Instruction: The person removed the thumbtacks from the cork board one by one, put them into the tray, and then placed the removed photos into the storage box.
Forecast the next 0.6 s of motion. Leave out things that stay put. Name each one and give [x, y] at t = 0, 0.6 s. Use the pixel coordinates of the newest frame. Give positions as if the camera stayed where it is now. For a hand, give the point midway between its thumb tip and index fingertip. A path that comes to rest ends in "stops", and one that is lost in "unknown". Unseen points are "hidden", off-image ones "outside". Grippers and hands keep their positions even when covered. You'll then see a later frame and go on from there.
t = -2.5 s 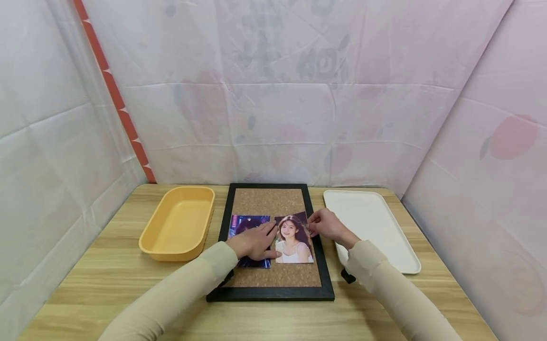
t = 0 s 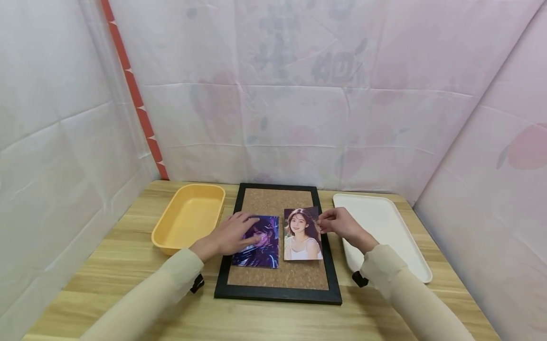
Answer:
left hand: [264, 230] [246, 231]

